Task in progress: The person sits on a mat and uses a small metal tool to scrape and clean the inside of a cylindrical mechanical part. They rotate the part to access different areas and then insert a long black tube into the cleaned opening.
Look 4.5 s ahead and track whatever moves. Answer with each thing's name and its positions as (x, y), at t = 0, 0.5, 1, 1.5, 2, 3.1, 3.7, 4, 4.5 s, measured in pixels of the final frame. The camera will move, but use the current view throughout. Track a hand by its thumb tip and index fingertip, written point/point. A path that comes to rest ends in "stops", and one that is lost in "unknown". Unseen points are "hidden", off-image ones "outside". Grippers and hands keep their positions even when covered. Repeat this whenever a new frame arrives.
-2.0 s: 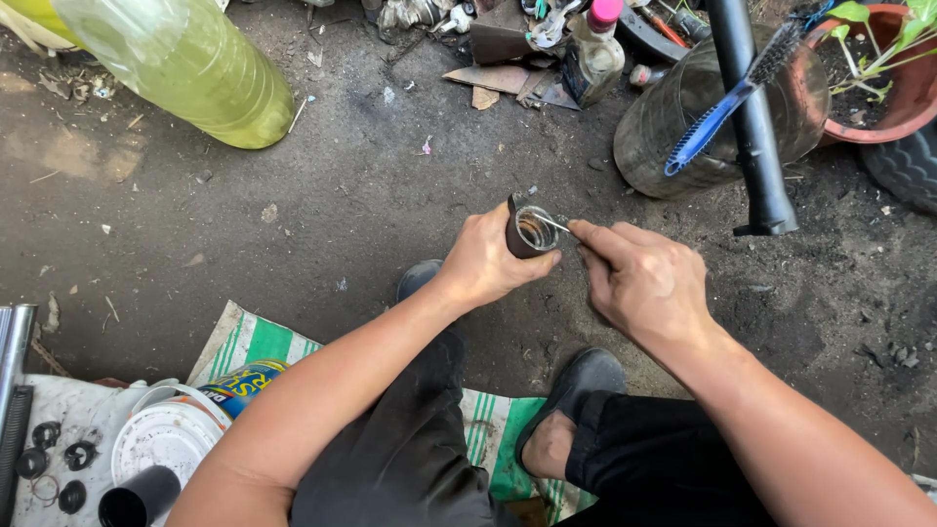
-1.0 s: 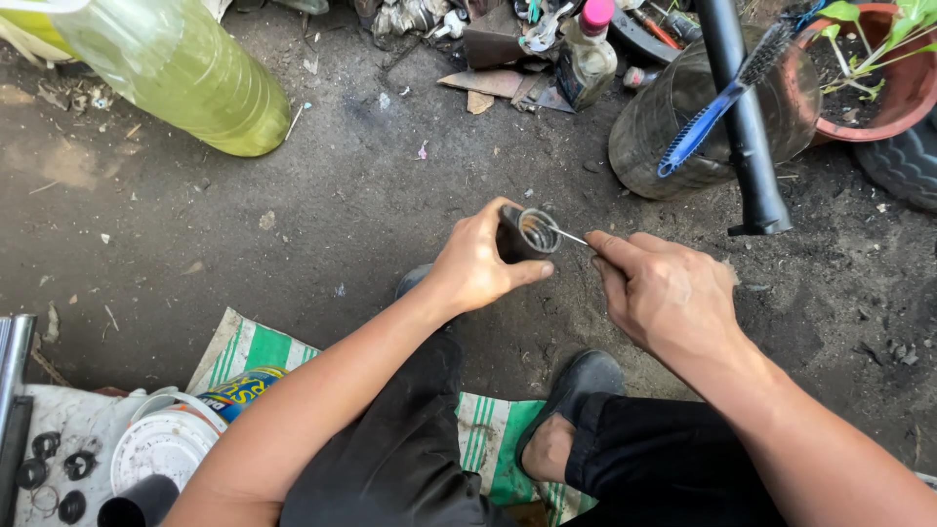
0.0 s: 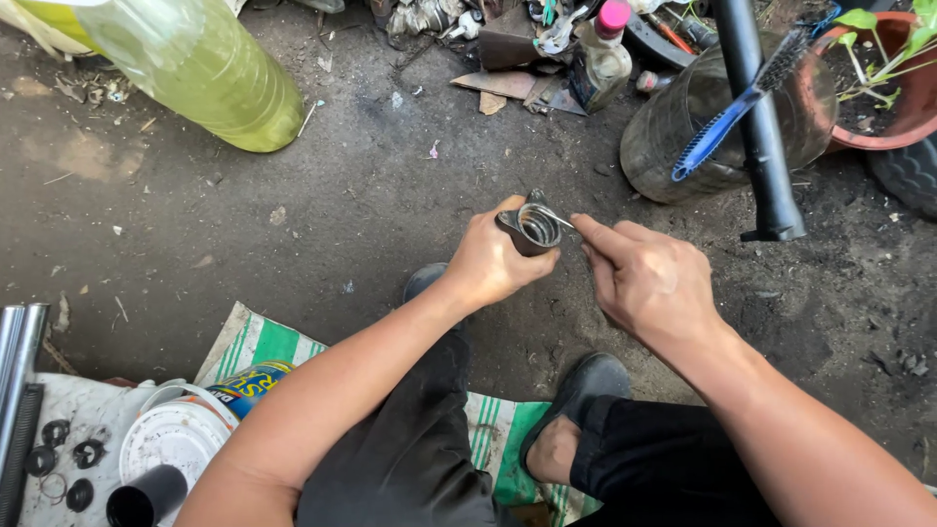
small metal scraping tool: (562, 221) (577, 229) (571, 223) (579, 234) (567, 234) (556, 237) (550, 233) (543, 230) (569, 229)
dirty brown rag: hidden hidden (720, 267) (738, 269) (722, 263) (723, 257) (715, 253) (701, 240) (627, 340)
left hand: (557, 256)/(530, 227) (561, 260)/(537, 223) (559, 252)/(534, 219) (557, 259)/(533, 222) (552, 266)/(536, 248) (547, 263)/(525, 248) (547, 264)/(529, 248) (547, 262)/(528, 246) (544, 254)/(525, 241)
right hand: (592, 244)/(572, 221) (611, 253)/(587, 228) (609, 246)/(583, 222) (621, 257)/(597, 240) (608, 256)/(583, 237) (605, 265)/(576, 234) (599, 261)/(569, 230) (589, 251)/(562, 227) (602, 253)/(582, 231)

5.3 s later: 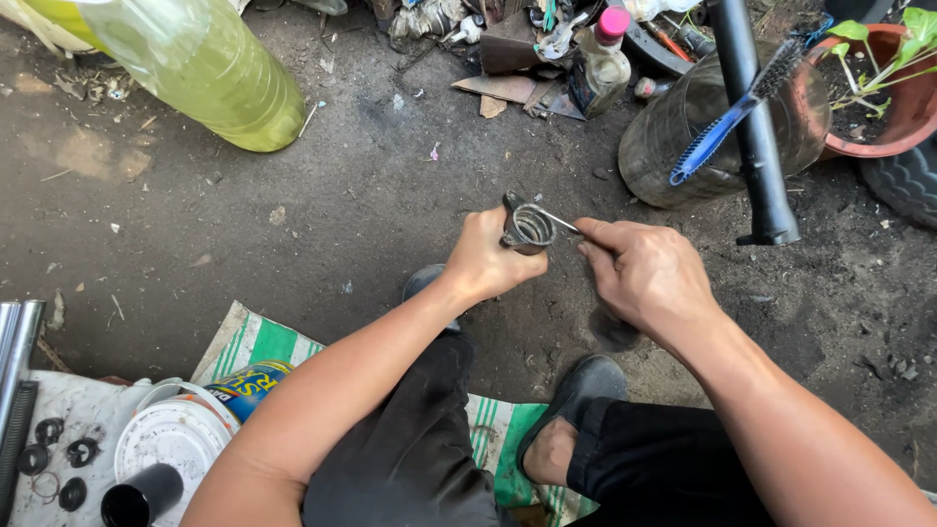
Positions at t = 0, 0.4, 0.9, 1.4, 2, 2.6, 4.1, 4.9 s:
dirty brown rag: (613, 328) (603, 315) (651, 281) (709, 240) (726, 274) (706, 267) (720, 240) (714, 258)
left hand: (540, 253)/(526, 239) (541, 256)/(524, 239) (542, 256)/(525, 240) (545, 253)/(529, 242) (545, 252)/(528, 237) (537, 256)/(535, 216) (535, 267)/(542, 229) (535, 266)/(539, 232)
right hand: (591, 247)/(576, 225) (578, 239)/(565, 217) (597, 252)/(575, 234) (594, 245)/(574, 228) (609, 261)/(586, 244) (588, 247)/(572, 227) (594, 249)/(567, 227) (591, 257)/(568, 234)

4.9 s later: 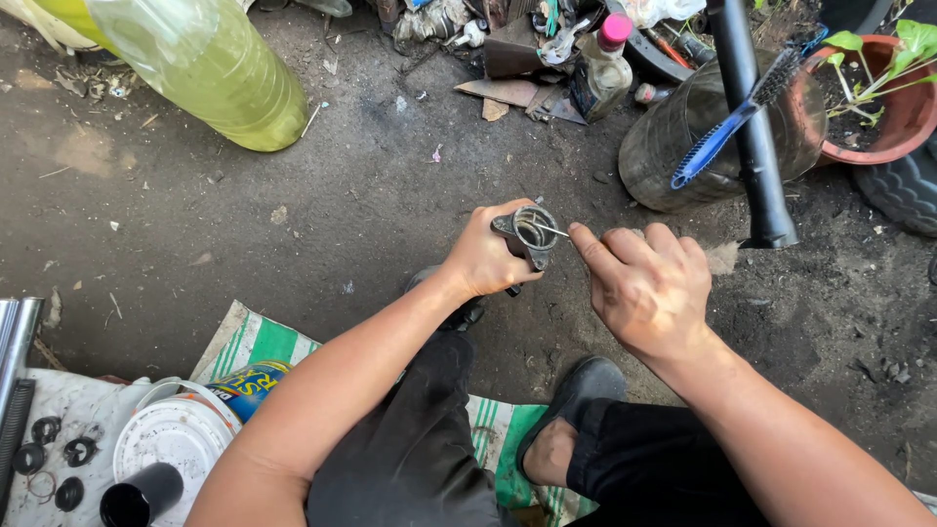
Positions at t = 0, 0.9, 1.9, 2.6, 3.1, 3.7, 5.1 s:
small metal scraping tool: (556, 231) (552, 231) (570, 239) (566, 224) (552, 222) (564, 234) (604, 229)
dirty brown rag: (722, 259) (719, 248) (734, 276) (596, 327) (709, 265) (729, 279) (647, 338)
left hand: (542, 266)/(546, 232) (546, 272)/(545, 238) (548, 265)/(545, 241) (541, 256)/(529, 216) (537, 255)/(539, 212) (540, 259)/(544, 216) (553, 254)/(533, 215)
right hand: (600, 257)/(576, 235) (596, 257)/(577, 235) (618, 269)/(592, 243) (591, 253)/(581, 231) (597, 256)/(565, 222) (614, 267)/(583, 237) (632, 255)/(614, 232)

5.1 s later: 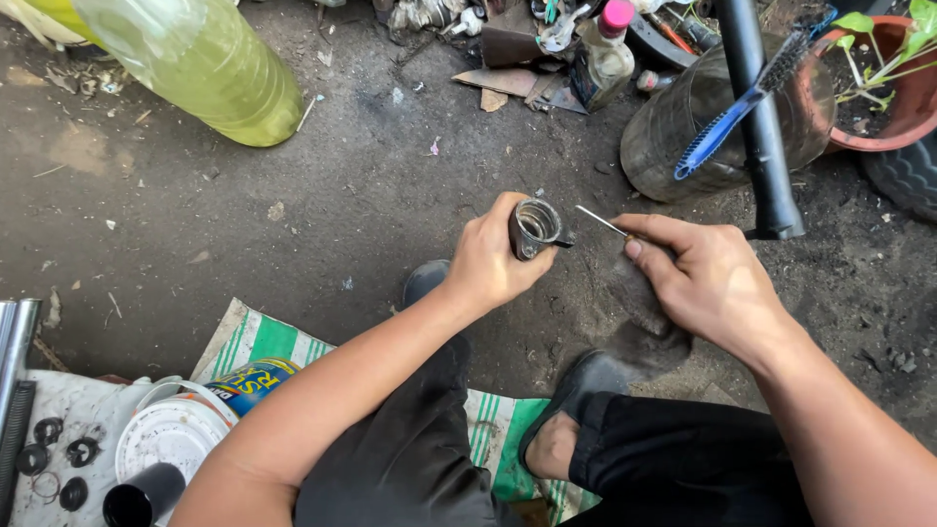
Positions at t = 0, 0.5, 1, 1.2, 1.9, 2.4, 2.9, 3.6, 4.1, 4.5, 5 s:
black cylindrical metal fork housing: (536, 225) (547, 239) (548, 243) (551, 243) (552, 244) (545, 231) (550, 234) (551, 232) (550, 229) (546, 228) (545, 236)
small metal scraping tool: (605, 222) (560, 226) (563, 230) (579, 243) (581, 237) (570, 221) (571, 216) (579, 225) (570, 217) (566, 216) (570, 224)
dirty brown rag: (649, 334) (631, 321) (669, 346) (685, 356) (651, 332) (659, 344) (604, 281) (646, 339) (633, 329) (619, 316) (625, 321)
left hand: (553, 249)/(533, 209) (556, 266)/(545, 223) (552, 268)/(550, 231) (566, 266)/(545, 227) (557, 273)/(557, 229) (554, 259)/(539, 210) (556, 259)/(546, 213) (556, 260)/(542, 213) (554, 261)/(544, 213) (552, 259)/(542, 213) (551, 265)/(549, 220)
right hand: (634, 249)/(616, 225) (604, 250)/(580, 231) (603, 258)/(581, 232) (627, 266)/(598, 243) (627, 254)/(602, 250) (613, 247)/(590, 228) (609, 241)/(588, 222) (619, 249)/(600, 235) (608, 241)/(589, 226) (601, 239)/(585, 224) (603, 248)/(586, 233)

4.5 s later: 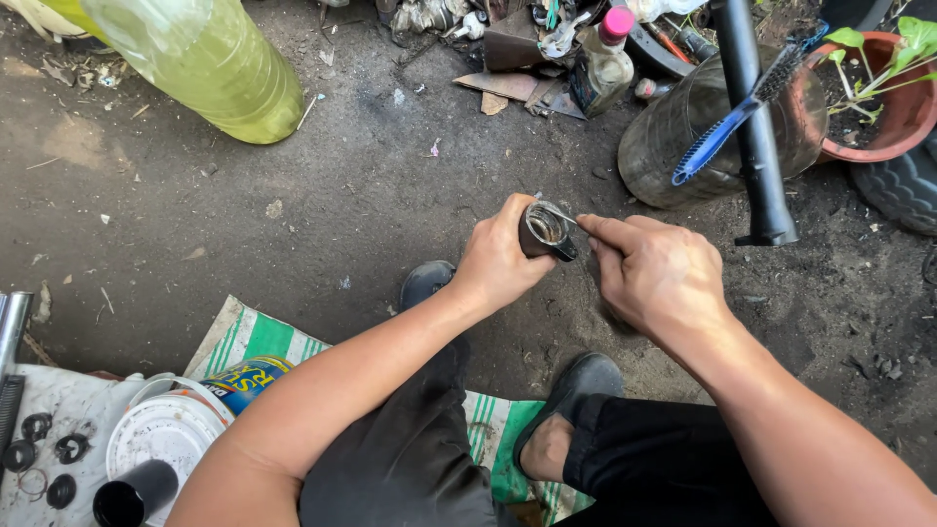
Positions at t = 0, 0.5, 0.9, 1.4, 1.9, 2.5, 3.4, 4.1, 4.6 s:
small metal scraping tool: (564, 217) (567, 225) (575, 230) (562, 221) (569, 228) (564, 227) (573, 235) (560, 228) (572, 223)
left hand: (549, 259)/(539, 213) (548, 265)/(547, 221) (552, 264)/(545, 219) (550, 258)/(531, 217) (553, 266)/(538, 237) stops
right hand: (598, 240)/(583, 225) (600, 249)/(583, 234) (612, 253)/(594, 239) (599, 244)/(581, 226) (606, 249)/(589, 234) (602, 249)/(582, 231) (613, 259)/(591, 243) (597, 256)/(578, 238) (608, 246)/(590, 229)

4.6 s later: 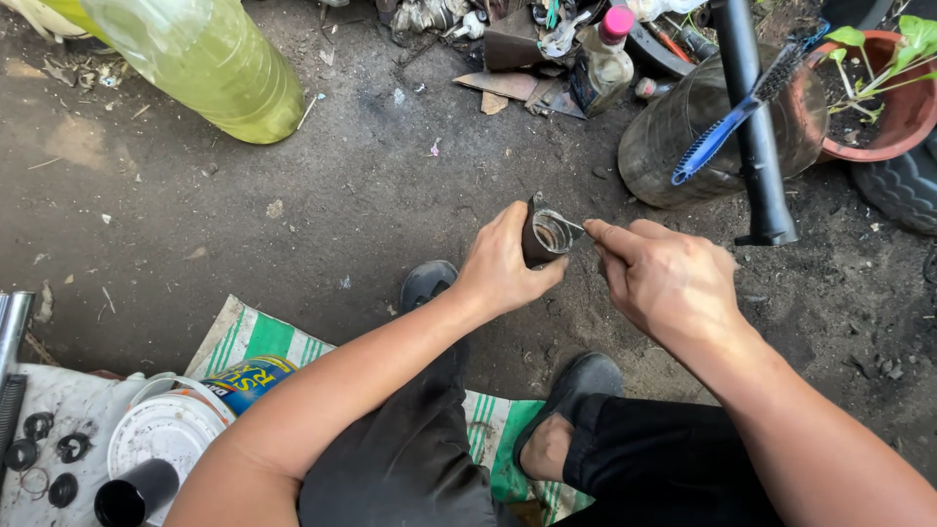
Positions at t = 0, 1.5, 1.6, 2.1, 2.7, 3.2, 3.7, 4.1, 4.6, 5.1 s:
small metal scraping tool: (572, 224) (576, 228) (578, 233) (563, 222) (566, 227) (563, 225) (565, 247) (562, 246) (559, 240) (563, 236)
dirty brown rag: hidden hidden (608, 291) hidden hidden hidden (745, 233) (739, 225) (719, 247) (604, 310)
right hand: (609, 247)/(591, 229) (613, 250)/(593, 233) (615, 255)/(597, 238) (598, 250)/(583, 229) (603, 251)/(581, 231) (598, 248)/(575, 226) (613, 256)/(590, 251) (607, 256)/(587, 251) (596, 262)/(575, 250) (594, 256)/(577, 242)

